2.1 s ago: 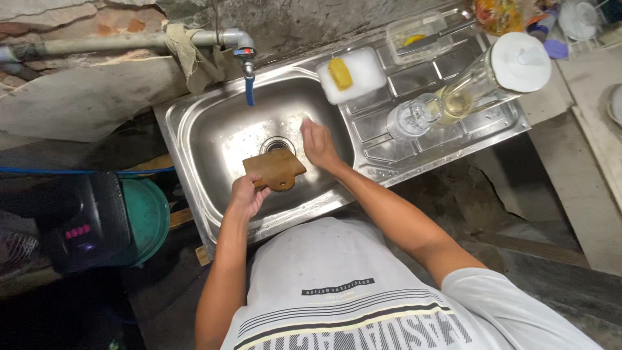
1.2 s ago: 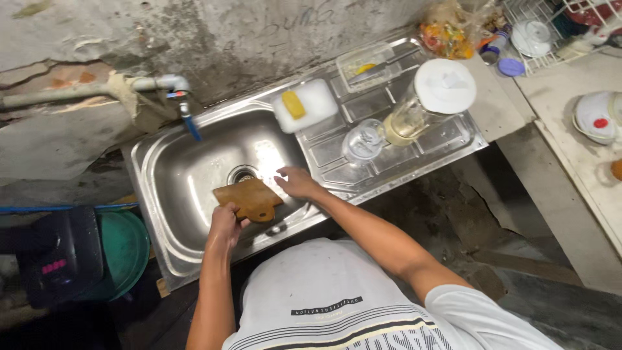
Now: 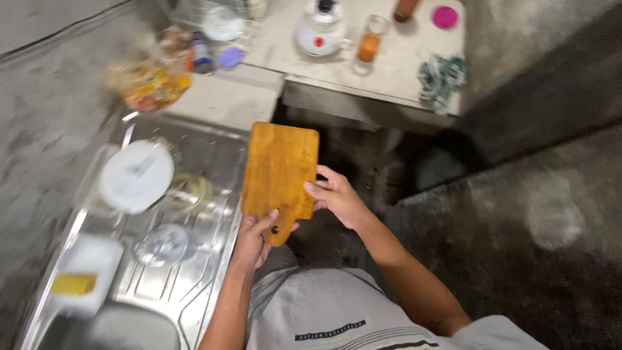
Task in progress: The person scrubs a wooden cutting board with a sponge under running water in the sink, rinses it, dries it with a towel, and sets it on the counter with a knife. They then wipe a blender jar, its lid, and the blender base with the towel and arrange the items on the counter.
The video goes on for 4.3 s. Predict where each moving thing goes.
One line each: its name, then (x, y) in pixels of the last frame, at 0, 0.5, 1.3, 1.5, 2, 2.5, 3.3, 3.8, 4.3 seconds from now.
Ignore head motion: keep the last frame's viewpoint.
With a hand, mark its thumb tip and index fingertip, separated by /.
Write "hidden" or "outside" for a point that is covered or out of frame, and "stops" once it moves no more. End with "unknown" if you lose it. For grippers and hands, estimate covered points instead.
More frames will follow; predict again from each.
wooden cutting board: (281, 175) (303, 120) (343, 65) (332, 65) (356, 76) (348, 77) (241, 144) (159, 342) outside
green and white striped towel: (441, 82) (441, 82) (441, 82) (441, 82) (472, 78) (419, 86) (268, 187) (192, 341) outside
left hand: (273, 213)/(280, 198) (289, 143)/(296, 137) (329, 77)/(331, 86) (320, 80)/(320, 95) (338, 81)/(341, 97) (331, 84)/(329, 107) (244, 223)/(259, 200) outside outside
right hand: (308, 186)/(302, 173) (343, 141)/(344, 131) (376, 47)/(364, 61) (356, 47)/(351, 57) (435, 71)/(452, 49) (418, 55)/(417, 49) (272, 211)/(241, 195) outside outside

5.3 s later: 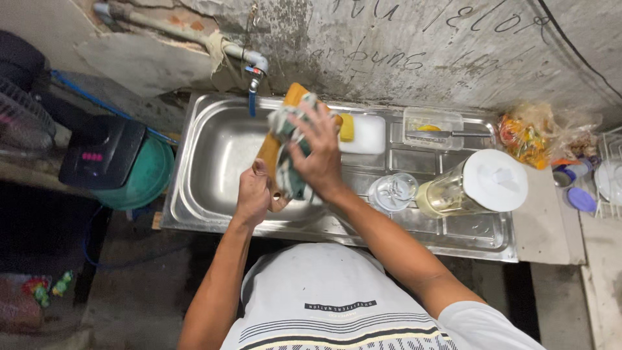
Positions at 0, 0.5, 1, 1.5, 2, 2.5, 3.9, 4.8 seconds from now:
wooden cutting board: (282, 141) (260, 124) (312, 146) (279, 180) (262, 152) (281, 180) (360, 163) (376, 119)
green and white striped towel: (296, 144) (351, 123) (345, 152) (266, 170) (280, 174) (287, 172) (559, 212) (558, 190)
left hand: (259, 158)/(284, 162) (219, 147)/(246, 142) (277, 154)/(261, 136) (238, 149)/(286, 131) (233, 128)/(273, 117) (259, 131)/(288, 132) (398, 128)/(384, 134) (382, 86)/(379, 98)
right hand: (288, 142)/(288, 118) (377, 118)/(372, 108) (350, 137)/(349, 127) (264, 161)/(266, 127) (282, 185)/(277, 149) (290, 168)/(279, 136) (572, 197)/(588, 189) (485, 138)/(487, 131)

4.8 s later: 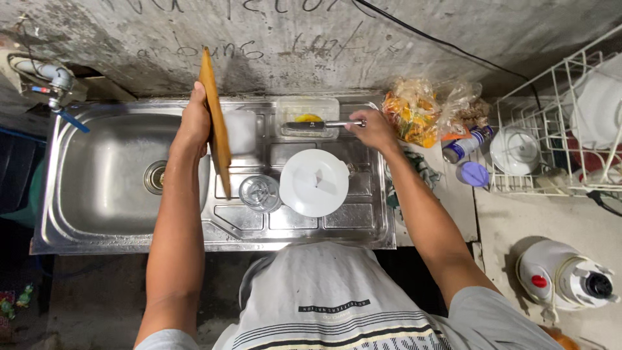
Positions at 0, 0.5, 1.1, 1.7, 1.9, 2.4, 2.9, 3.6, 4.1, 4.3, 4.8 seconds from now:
wooden cutting board: (216, 119) (230, 98) (301, 112) (308, 118) (305, 112) (306, 116) (306, 119) (330, 127) (350, 114) (396, 106) (539, 278)
steel kitchen knife: (321, 124) (347, 108) (335, 99) (330, 114) (328, 108) (312, 119) (311, 119) (334, 127) (353, 115) (400, 106) (525, 270)
left hand: (198, 85)/(218, 94) (198, 113)/(204, 105) (277, 129)/(280, 127) (292, 141)/(276, 150) (287, 138)/(270, 142) (249, 148)/(240, 146) (235, 154)/(234, 155) (293, 130)/(287, 130) (313, 120)/(312, 115) (353, 106)/(353, 101) (493, 272)/(483, 259)
right hand: (346, 126)/(351, 118) (385, 111)/(381, 107) (373, 112)/(368, 111) (364, 117)/(362, 114) (360, 110)/(360, 108) (343, 114)/(344, 110) (340, 114)/(341, 115) (365, 130)/(365, 127) (391, 119)/(392, 117) (448, 120)/(446, 116) (591, 330)/(574, 313)

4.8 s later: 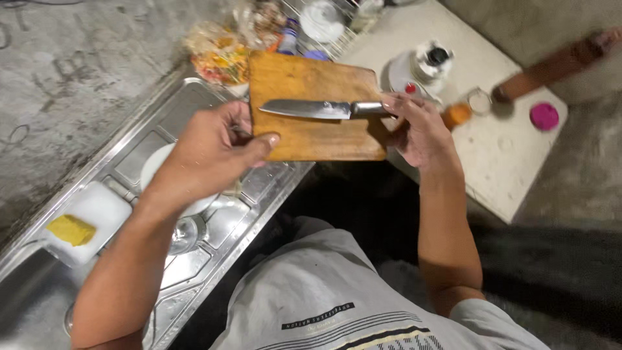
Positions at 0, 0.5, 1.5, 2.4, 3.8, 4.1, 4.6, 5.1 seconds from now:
wooden cutting board: (318, 109) (417, 174) (594, 47) (534, 70) (535, 77) (527, 75) stops
steel kitchen knife: (326, 109) (418, 175) (601, 49) (539, 70) (543, 77) (535, 76) stops
left hand: (271, 140)/(259, 139) (389, 176)/(388, 168) (563, 46)/(556, 40) (518, 62)/(515, 61) (522, 70)/(513, 68) (555, 24)/(551, 10) (461, 82)/(457, 78) (357, 162)/(352, 160)
right hand: (392, 102)/(382, 101) (464, 186)/(459, 179) outside (578, 78)/(567, 84) (583, 81)/(575, 89) (592, 85)/(597, 97) (546, 56)/(542, 56) (381, 133)/(374, 129)

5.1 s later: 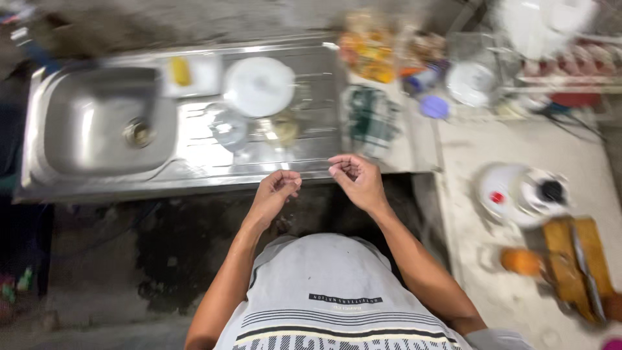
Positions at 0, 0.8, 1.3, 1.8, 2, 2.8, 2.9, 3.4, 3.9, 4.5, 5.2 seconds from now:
green and white striped towel: (371, 118) (317, 117) (324, 111) (325, 116) (312, 142) (42, 158) (15, 158) (75, 136) (51, 144) (67, 147) (78, 169)
small clear blender jar with white base: (228, 128) (163, 156) (180, 184) (217, 178) (187, 178) (103, 175) (91, 175) (25, 172) (35, 141) (11, 139) (27, 147)
left hand: (299, 183)/(299, 179) (189, 162)/(163, 144) (183, 189)/(185, 172) (197, 177)/(226, 161) (167, 177)/(201, 164) (54, 161)/(87, 145) (48, 161)/(78, 144) outside/(42, 134) (43, 139)/(58, 125) outside/(33, 116) (18, 139)/(42, 123)
right hand: (333, 170)/(331, 162) (296, 131)/(309, 119) (315, 117)/(326, 96) (329, 89)/(311, 91) (303, 124)/(298, 130) (28, 200)/(13, 158) outside (43, 112)/(49, 110) outside/(38, 108) (27, 158)/(56, 125) (28, 136)/(20, 140)

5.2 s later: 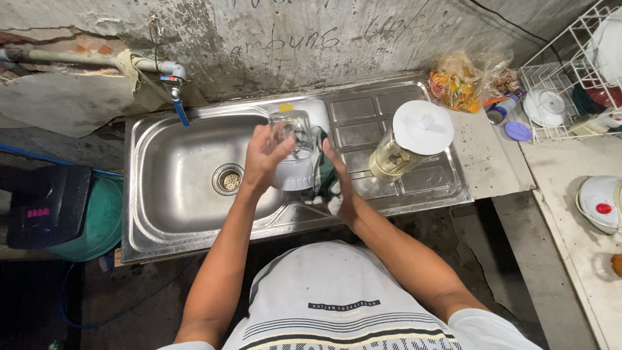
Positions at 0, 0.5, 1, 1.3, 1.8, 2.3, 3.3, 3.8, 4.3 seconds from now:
green and white striped towel: (326, 175) (309, 141) (318, 148) (305, 143) (307, 142) (307, 146) (343, 151) (300, 120) (316, 142)
small clear blender jar with white base: (293, 151) (282, 131) (293, 152) (281, 136) (288, 151) (289, 131) (327, 130) (271, 123) (284, 141)
left hand: (295, 143)/(292, 129) (281, 133)/(288, 128) (284, 150)/(296, 134) (281, 137)/(295, 128) (279, 143)/(294, 132) (294, 142)/(298, 135) (322, 132)/(302, 120) (272, 125)/(302, 124) (256, 127)/(297, 123)
right hand: (325, 141)/(296, 144) (294, 156)/(319, 120) (317, 114)/(303, 128) (304, 163)/(307, 132) (315, 111)/(297, 122) (305, 152)/(318, 116) (348, 136)/(330, 124) (279, 152)/(302, 108) (312, 137)/(309, 112)

